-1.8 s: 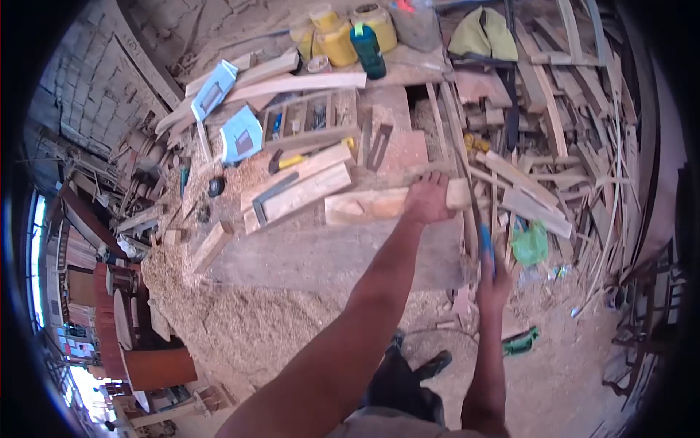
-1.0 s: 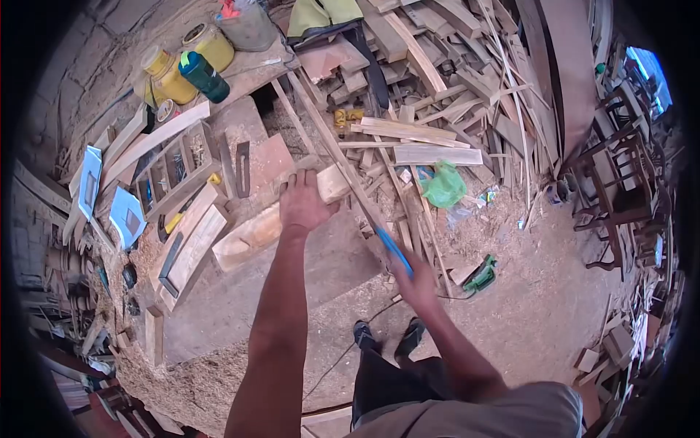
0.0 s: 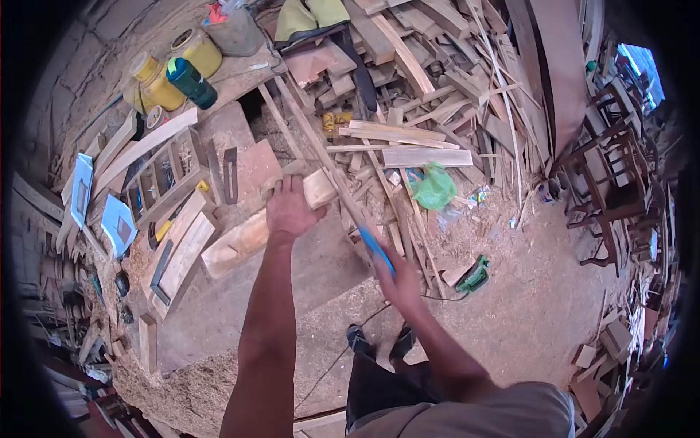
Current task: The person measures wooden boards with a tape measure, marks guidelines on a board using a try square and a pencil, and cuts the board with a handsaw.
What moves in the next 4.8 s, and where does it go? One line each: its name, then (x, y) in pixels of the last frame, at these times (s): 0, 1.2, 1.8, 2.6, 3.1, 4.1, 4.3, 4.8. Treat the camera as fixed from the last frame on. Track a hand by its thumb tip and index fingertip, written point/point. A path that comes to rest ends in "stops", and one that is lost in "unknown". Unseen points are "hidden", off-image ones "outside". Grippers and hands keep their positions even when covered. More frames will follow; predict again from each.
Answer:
handsaw with blue handle: (352, 214) (357, 218) (381, 255) (323, 173) (311, 167) (311, 165) (359, 234) (365, 237)
right hand: (377, 259)/(378, 245) (382, 267)/(383, 247) (413, 316)/(413, 292) (344, 207)/(352, 213) (345, 206)/(351, 209) (340, 197)/(348, 205) (402, 289)/(403, 287) (407, 288)/(409, 284)

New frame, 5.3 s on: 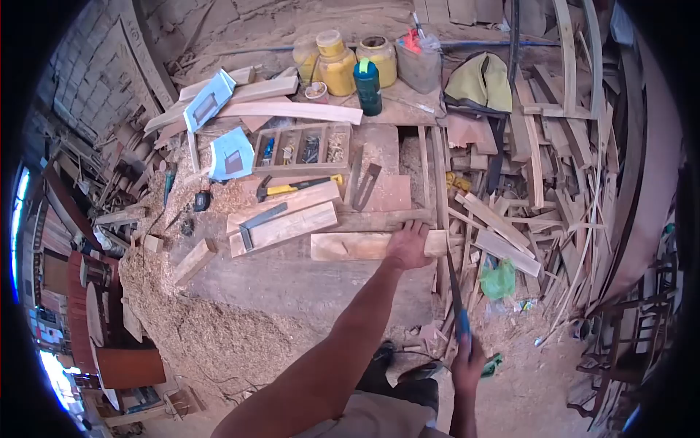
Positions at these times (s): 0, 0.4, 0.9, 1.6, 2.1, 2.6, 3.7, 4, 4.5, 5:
handsaw with blue handle: (456, 291) (451, 241) (451, 244) (455, 317) (456, 316) (455, 326) (455, 298) (456, 255) (455, 251) (450, 237)
right hand: (465, 337)/(461, 334) (458, 278)/(454, 285) (458, 278)/(456, 282) (460, 369)/(459, 361) (460, 358)/(458, 352) (459, 364)/(460, 356) (453, 344)/(459, 333) (450, 296)/(458, 286) (452, 298)/(461, 282) (451, 276)/(456, 267)

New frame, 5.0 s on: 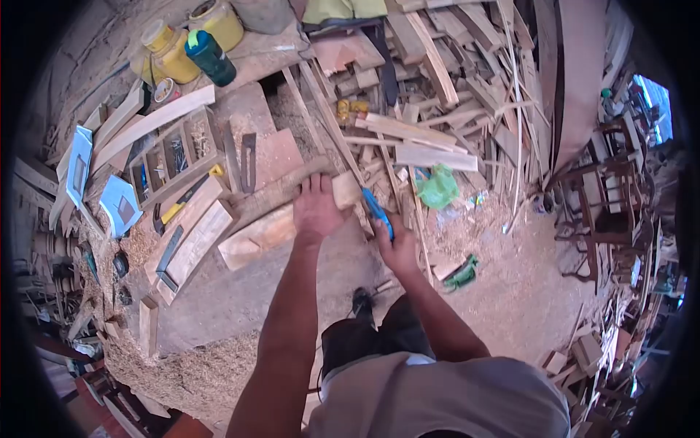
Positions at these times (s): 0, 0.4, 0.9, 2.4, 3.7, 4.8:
handsaw with blue handle: (358, 178) (361, 188) (358, 181) (363, 198) (400, 273) (386, 236)
right hand: (378, 222)/(380, 208) (376, 231)/(380, 213) (373, 227)/(375, 209) (381, 244)/(383, 226) (425, 329)/(428, 309) (412, 288)/(414, 273)

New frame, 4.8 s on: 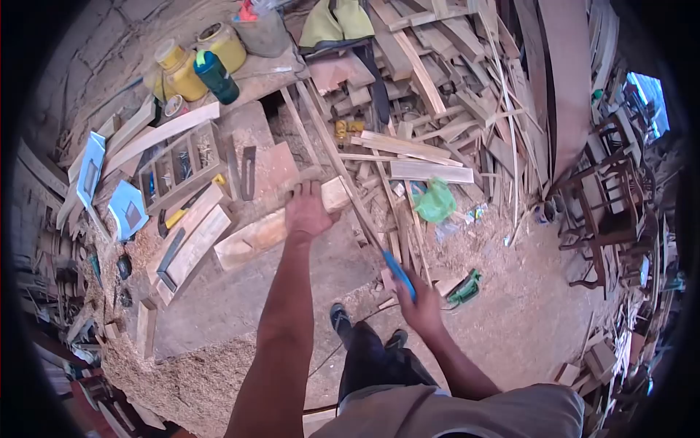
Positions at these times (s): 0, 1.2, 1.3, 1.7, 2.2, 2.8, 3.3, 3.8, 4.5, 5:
handsaw with blue handle: (372, 232) (351, 195) (379, 243) (354, 199) (358, 206) (389, 264) (390, 269) (391, 271) (367, 234) (365, 225)
right hand: (400, 283)/(402, 269) (375, 251)/(382, 248) (404, 291)/(408, 280) (372, 239)/(378, 236) (380, 261)/(385, 248) (412, 317)/(417, 300) (412, 323)/(416, 306) (413, 320)/(415, 304) (388, 276)/(390, 260) (385, 267)/(388, 254)

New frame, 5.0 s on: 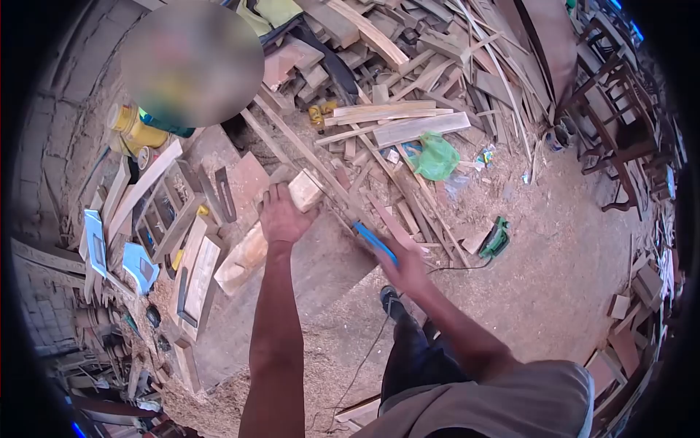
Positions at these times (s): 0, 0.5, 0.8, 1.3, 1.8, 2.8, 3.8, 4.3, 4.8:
handsaw with blue handle: (343, 214) (341, 212) (362, 239) (336, 224) (339, 229) (338, 224) (348, 225) (336, 207) (335, 206)
right hand: (377, 254)/(379, 238) (378, 256)/(378, 242) (407, 297)/(408, 279) (379, 275)/(385, 260) (381, 286)/(391, 273) (377, 274)/(382, 255) (382, 279)/(386, 260) (368, 257)/(370, 236) (368, 244)/(368, 227)

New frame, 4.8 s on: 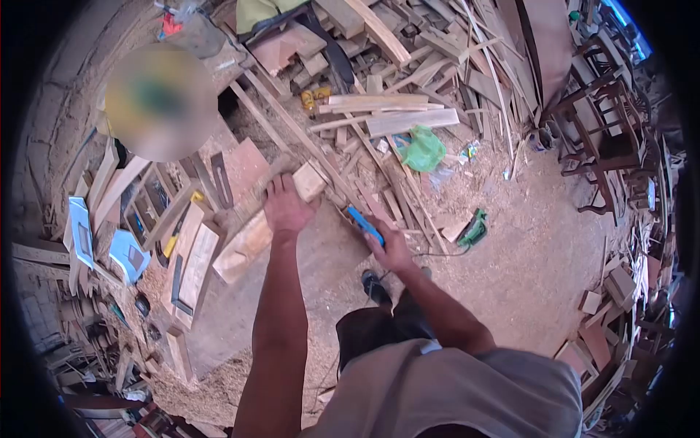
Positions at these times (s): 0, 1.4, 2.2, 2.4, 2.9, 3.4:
handsaw with blue handle: (338, 198) (342, 202) (333, 187) (388, 222) (326, 270) (203, 373)
thick pale wooden board: (267, 222) (268, 221) (271, 218) (264, 224) (246, 270) (214, 350)
left hand: (315, 197)/(289, 178) (317, 199)/(290, 181) (316, 199)/(289, 178) (316, 199)/(289, 175) (294, 246)/(250, 223) (185, 407)/(180, 382)
right hand: (368, 235)/(368, 218) (372, 245)/(376, 230) (359, 227)/(363, 215) (418, 270)/(418, 248) (416, 319)/(416, 313) (243, 368)/(248, 387)

